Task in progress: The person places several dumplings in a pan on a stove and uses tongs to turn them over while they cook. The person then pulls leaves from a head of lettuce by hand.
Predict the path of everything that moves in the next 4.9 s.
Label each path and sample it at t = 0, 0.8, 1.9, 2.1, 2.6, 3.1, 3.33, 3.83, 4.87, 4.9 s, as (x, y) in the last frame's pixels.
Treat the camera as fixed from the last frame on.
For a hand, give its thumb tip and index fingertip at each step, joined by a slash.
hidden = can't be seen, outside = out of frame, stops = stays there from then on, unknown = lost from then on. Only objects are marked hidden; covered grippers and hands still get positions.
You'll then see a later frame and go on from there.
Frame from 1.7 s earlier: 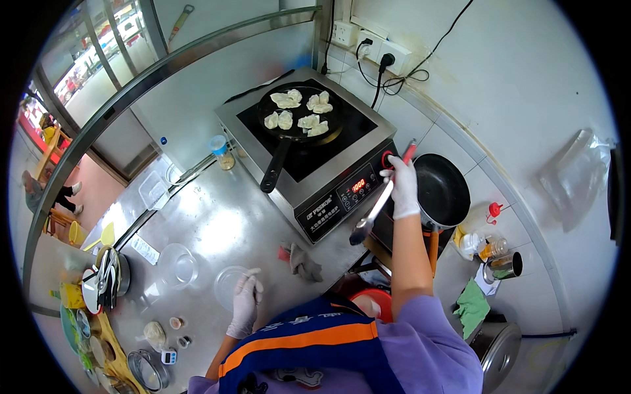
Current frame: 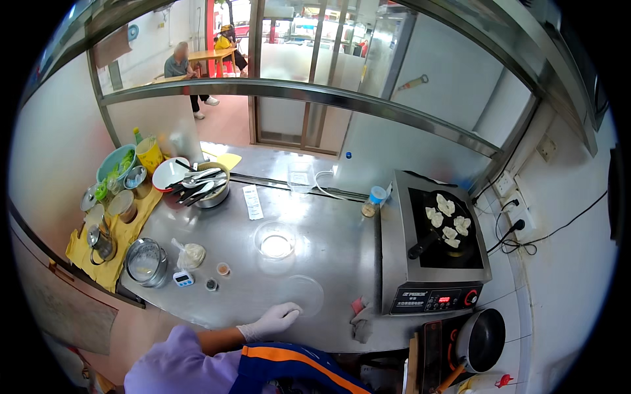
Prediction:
left hand: (299, 313)/(301, 314) (252, 319)/(248, 322) stops
right hand: outside (431, 253)/(420, 249) (422, 238)/(414, 239) (414, 262)/(401, 260) (345, 330)/(347, 326) stops

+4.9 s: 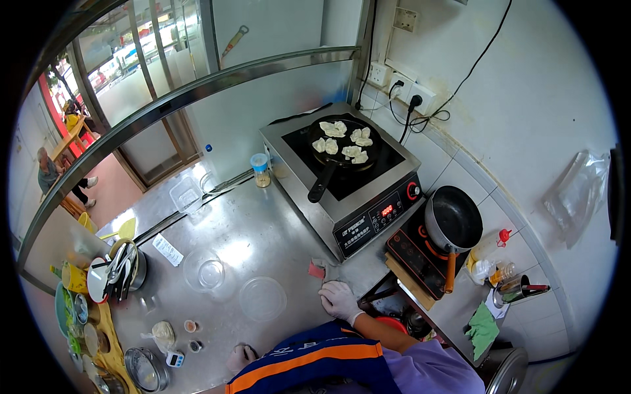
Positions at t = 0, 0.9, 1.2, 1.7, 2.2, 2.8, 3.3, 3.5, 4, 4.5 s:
right hand: (324, 298)/(322, 293) (319, 174)/(317, 179) (303, 167)/(300, 173) (294, 165)/(289, 170) (291, 156)/(287, 161) (285, 144)/(283, 151) (283, 139)/(277, 147) (274, 169)/(262, 177) (302, 304)/(299, 301) (303, 304)/(300, 301)

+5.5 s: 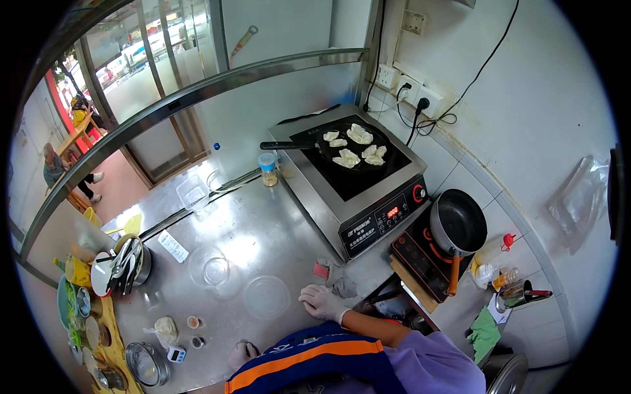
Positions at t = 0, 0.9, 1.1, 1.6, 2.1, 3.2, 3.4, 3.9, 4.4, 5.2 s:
right hand: (307, 303)/(303, 300) (307, 303)/(303, 300) (307, 303)/(303, 300) (306, 303)/(304, 300) (309, 303)/(303, 299) (308, 303)/(304, 300) (308, 303)/(303, 300) (308, 303)/(302, 300) (308, 302)/(303, 300) (415, 192)/(423, 188)

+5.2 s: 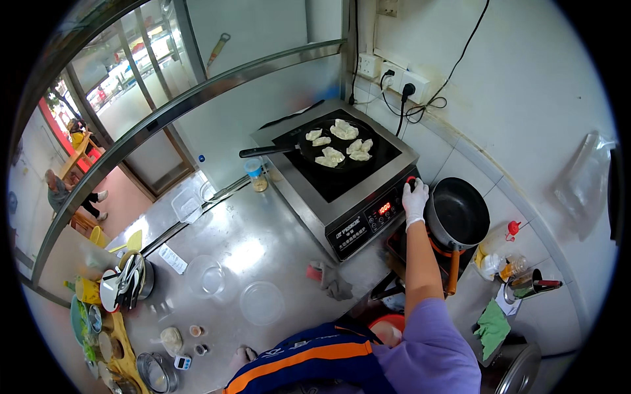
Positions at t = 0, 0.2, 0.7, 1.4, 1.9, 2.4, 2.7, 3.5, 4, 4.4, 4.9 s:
left hand: (249, 348)/(248, 349) (248, 349)/(247, 350) (246, 347)/(247, 349) (225, 258)/(222, 253) (265, 165)/(262, 152) (323, 200)/(321, 195) (330, 202)/(327, 199) (330, 195)/(333, 196) (330, 198)/(334, 199) stops
right hand: (409, 185)/(418, 179) (411, 183)/(416, 180) (413, 184)/(414, 181) (318, 311)/(314, 307) stops

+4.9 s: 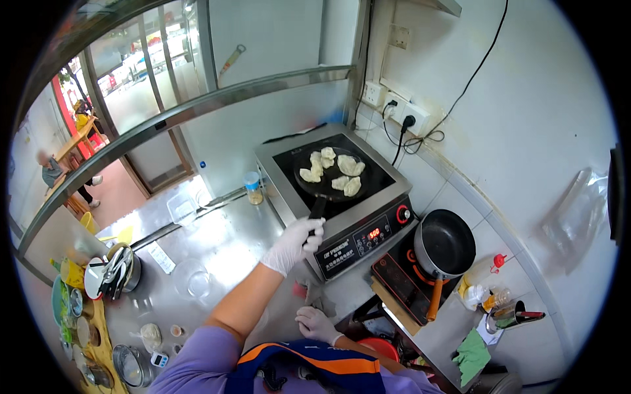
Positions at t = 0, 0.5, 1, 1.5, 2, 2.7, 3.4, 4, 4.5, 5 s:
left hand: (322, 220)/(322, 221) (322, 219)/(320, 221) (321, 214)/(323, 216) (304, 208)/(313, 215) (244, 347)/(243, 351) (242, 364)/(240, 365) (243, 363)/(240, 362) (239, 358)/(235, 357) (232, 348)/(228, 347) (230, 364)/(225, 365)
right hand: (302, 323)/(300, 319) (302, 323)/(299, 319) (303, 323)/(301, 320) (302, 323)/(300, 319) (303, 323)/(301, 320) (327, 219)/(331, 212) (294, 185)/(289, 193) (299, 207)/(283, 215) (534, 324)/(540, 336) (542, 302)/(551, 304)

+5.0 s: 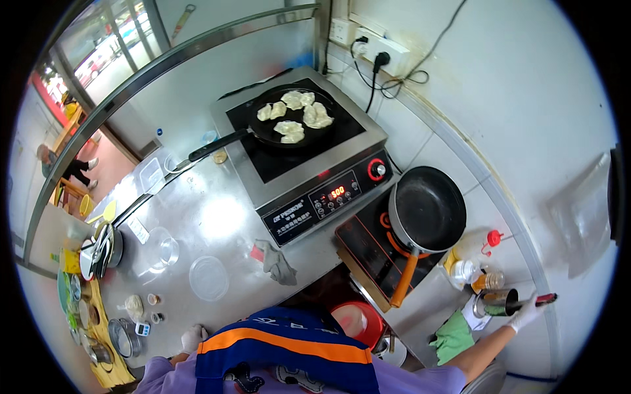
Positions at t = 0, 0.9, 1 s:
red-handled metal tongs: (527, 303) (369, 96) (369, 95)
right hand: (539, 293)/(548, 298) (369, 75)/(382, 82) (368, 74)/(381, 82)

